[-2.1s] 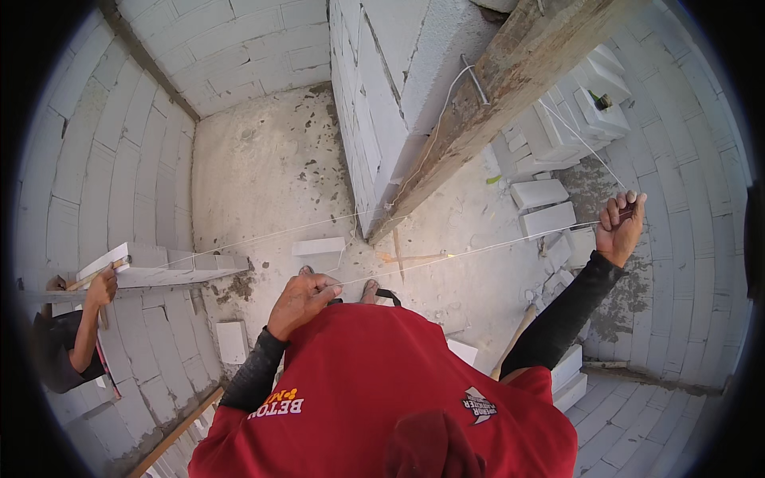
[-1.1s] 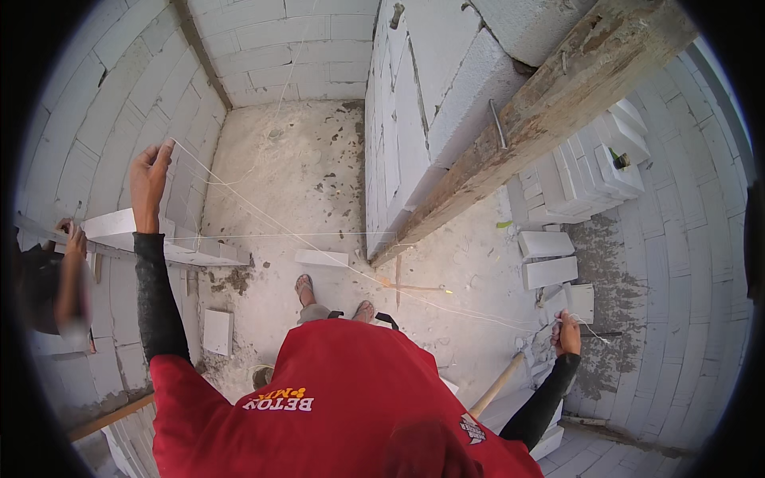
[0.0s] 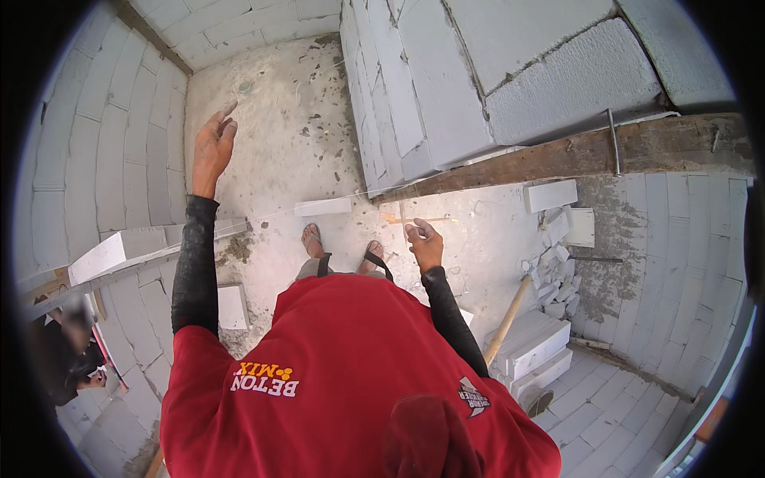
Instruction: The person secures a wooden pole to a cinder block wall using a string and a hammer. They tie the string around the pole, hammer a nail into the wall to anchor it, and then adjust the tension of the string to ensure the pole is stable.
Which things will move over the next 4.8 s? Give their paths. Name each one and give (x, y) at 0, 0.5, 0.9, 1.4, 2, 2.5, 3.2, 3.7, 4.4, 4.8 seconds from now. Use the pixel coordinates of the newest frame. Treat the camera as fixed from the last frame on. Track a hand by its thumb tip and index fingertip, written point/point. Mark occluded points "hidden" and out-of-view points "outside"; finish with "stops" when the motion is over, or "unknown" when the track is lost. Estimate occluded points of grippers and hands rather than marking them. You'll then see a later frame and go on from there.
white string: (323, 201) (361, 192) (302, 195) (286, 197) (275, 193) (291, 178) (264, 221) (246, 220) (205, 235) (142, 276)
left hand: (233, 122)/(236, 103) (346, 242)/(344, 229) (437, 206)/(435, 214) (419, 210)/(418, 213) (275, 301)/(270, 300) (111, 324)/(109, 326) (93, 296)/(91, 294) (96, 292)/(97, 293) (94, 296)/(95, 296) (60, 305)/(60, 306)
right hand: (406, 226)/(413, 221) (409, 199)/(415, 205) (428, 227)/(427, 227) (429, 196)/(413, 195) (413, 239)/(419, 237) (364, 267)/(368, 264) (329, 246)/(331, 246) (290, 265)/(295, 265) (241, 283)/(247, 274) (151, 302)/(154, 291)

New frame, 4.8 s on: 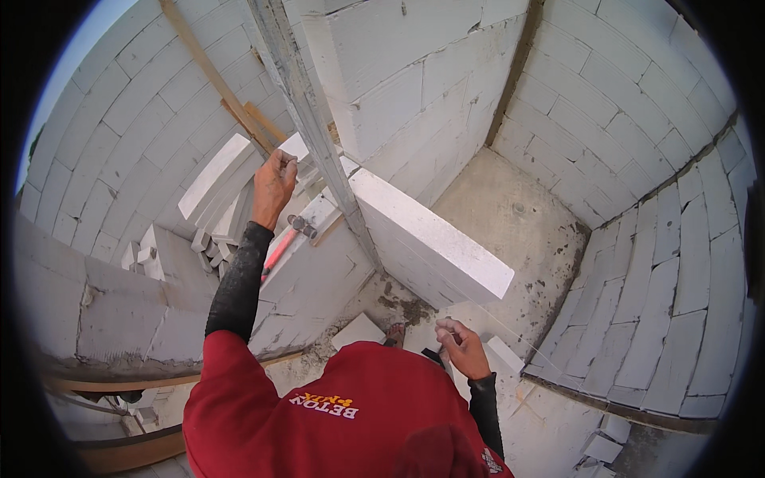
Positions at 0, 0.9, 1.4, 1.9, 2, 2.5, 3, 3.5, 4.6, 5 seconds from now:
white string: (508, 332) (313, 111) (264, 104) (330, 102) (340, 101) (332, 110) (332, 98) (329, 101) (320, 120) (310, 66)
small dark nail: (290, 158) (250, 118) (230, 119) (313, 156) (330, 158) (336, 135) (342, 113) (374, 99) (344, 93) (336, 45)
left hand: (293, 164)/(290, 162) (239, 119)/(234, 103) (216, 124)/(213, 109) (307, 151)/(307, 136) (316, 151)/(316, 137) (327, 112)/(326, 99) (331, 128)/(331, 112) (295, 124)/(283, 108) (289, 96)/(274, 79) (287, 91)/(277, 71)
right hand: (440, 333)/(440, 323) (367, 118)/(371, 122) (340, 76)/(346, 78) (346, 116)/(350, 114) (356, 118)/(361, 117) (337, 128)/(342, 117) (352, 124)/(356, 117) (375, 109)/(378, 108) (348, 110)/(349, 111) (340, 55)/(340, 65)

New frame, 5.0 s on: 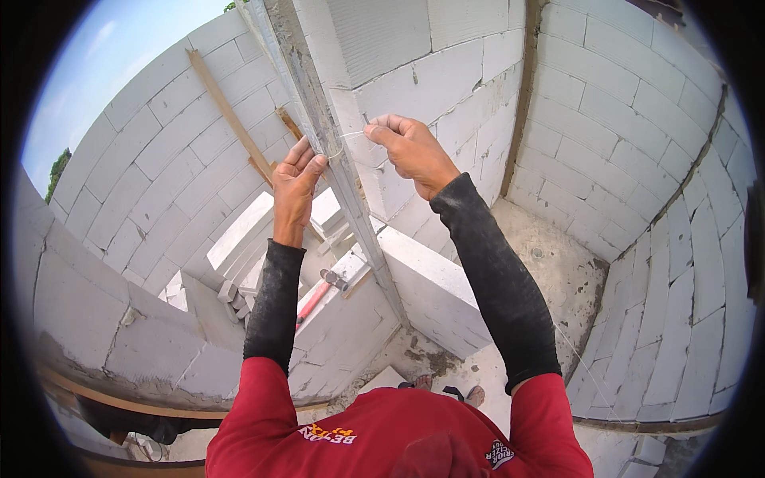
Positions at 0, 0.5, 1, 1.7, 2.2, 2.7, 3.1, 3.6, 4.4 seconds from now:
white string: (344, 136) (362, 157) (353, 157) (341, 170) (340, 162) (339, 163) (334, 161) stops
small dark nail: (366, 119) (396, 147) (381, 108) (335, 138) (302, 163) (335, 162) stops
left hand: (325, 157)/(314, 138) (326, 162)/(320, 148) (310, 139)/(328, 141) (306, 135)/(320, 134) (287, 167)/(301, 163) (333, 168)/(329, 163) (323, 165)/(321, 161) (333, 166)/(331, 161) (331, 166)/(324, 154)
right hand: (370, 129)/(370, 137) (400, 157)/(396, 160) (388, 116)/(390, 118) (346, 142)/(350, 133) (367, 150)/(370, 150) (352, 166)/(351, 156) (348, 163)/(350, 156) (345, 166)/(352, 155) (347, 159)/(347, 156)

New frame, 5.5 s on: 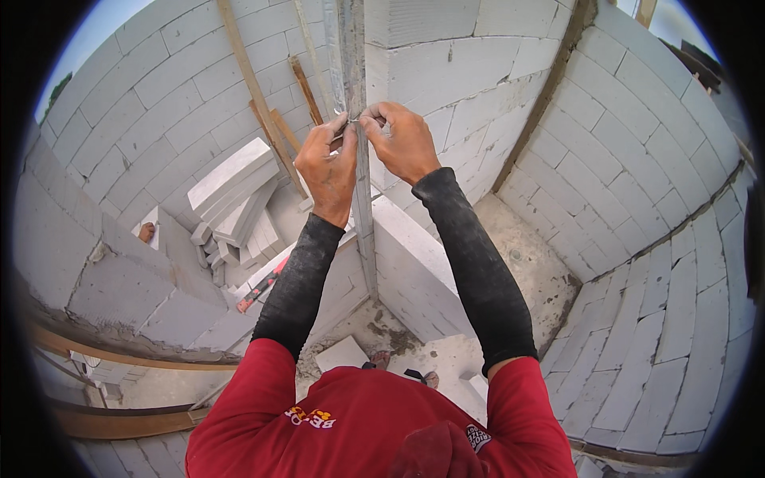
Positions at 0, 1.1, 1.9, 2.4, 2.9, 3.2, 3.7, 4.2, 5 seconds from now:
white string: (354, 121) (393, 121) (560, 379) (558, 344) (565, 374) (581, 395) (607, 437) (568, 417) hidden
small dark nail: (354, 122) (336, 117) hidden hidden hidden hidden hidden hidden hidden
left hand: (354, 129)/(345, 113) (360, 125)/(335, 107) (558, 363)/(562, 351) (586, 381)/(583, 366) (588, 399)/(579, 394) (589, 407)/(581, 403) (571, 411)/(567, 411) (561, 419)/(559, 415) (561, 425)/(558, 423)
right hand: (368, 121)/(371, 118) (441, 147)/(437, 144) (566, 402)/(569, 399) (562, 450)/(560, 448) (574, 458)/(572, 454) (600, 468)/(596, 468) outside (536, 476)/(544, 472) (547, 440)/(544, 438)

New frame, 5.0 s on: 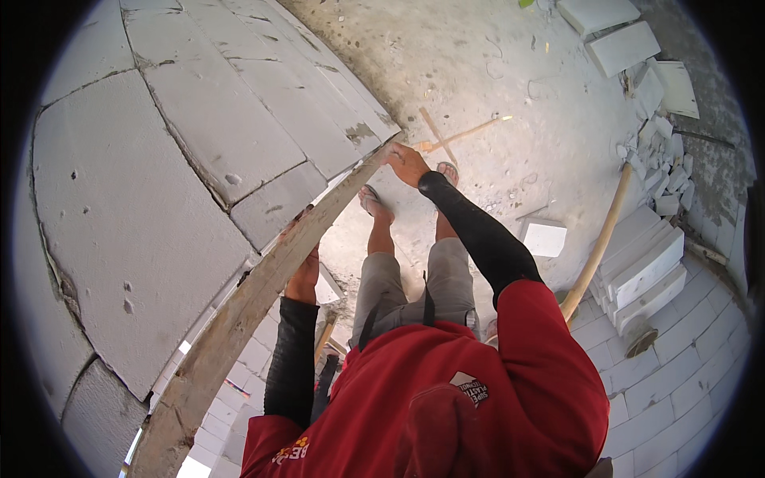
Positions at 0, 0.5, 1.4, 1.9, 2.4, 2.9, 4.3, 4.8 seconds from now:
white string: hidden hidden (377, 176) (346, 172) (343, 158) (352, 157) (395, 192) (250, 257)
left hand: (290, 228)/(297, 216) (292, 221)/(299, 211) (296, 215)/(303, 205) (278, 228)/(284, 210) (269, 235)/(274, 210) (278, 231)/(277, 203) (286, 208)/(298, 195) (308, 196)/(325, 191)
right hand: (386, 159)/(385, 159) (383, 167)/(384, 164) (405, 187)/(408, 181) (379, 173)/(387, 164) (363, 157)/(362, 156) (358, 154)/(352, 155) (432, 219)/(451, 203) (625, 131)/(608, 149)

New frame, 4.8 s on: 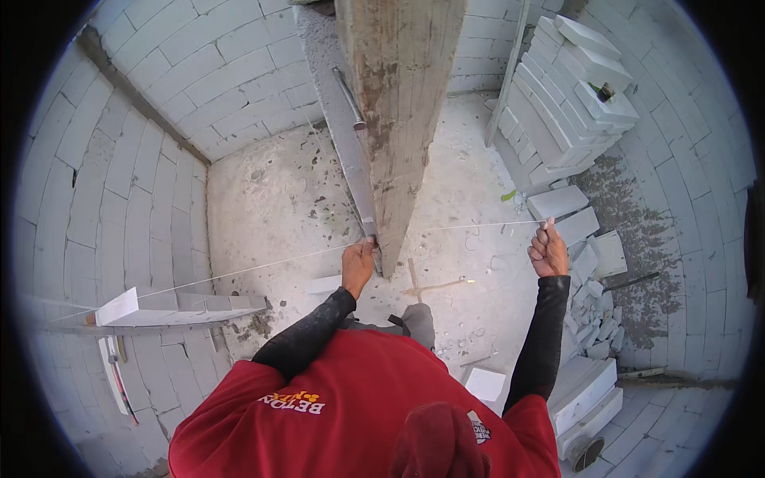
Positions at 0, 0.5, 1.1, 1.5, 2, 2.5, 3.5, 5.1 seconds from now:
white string: (299, 257) (240, 242) (183, 226) (180, 217) (210, 196) (213, 208) (163, 225) hidden
left hand: (367, 241)/(372, 248) (387, 225)/(391, 230) (371, 198)/(373, 186) (362, 187)/(369, 177) (499, 187)/(499, 172) (480, 194)/(484, 178) (450, 283)/(441, 256) (53, 337)/(49, 346)
right hand: (550, 216)/(544, 226) (559, 150)/(556, 155) (629, 148)/(616, 144) (650, 156)/(637, 152) (647, 257)/(642, 246) (543, 242)/(535, 235) (444, 149)/(446, 154) unknown

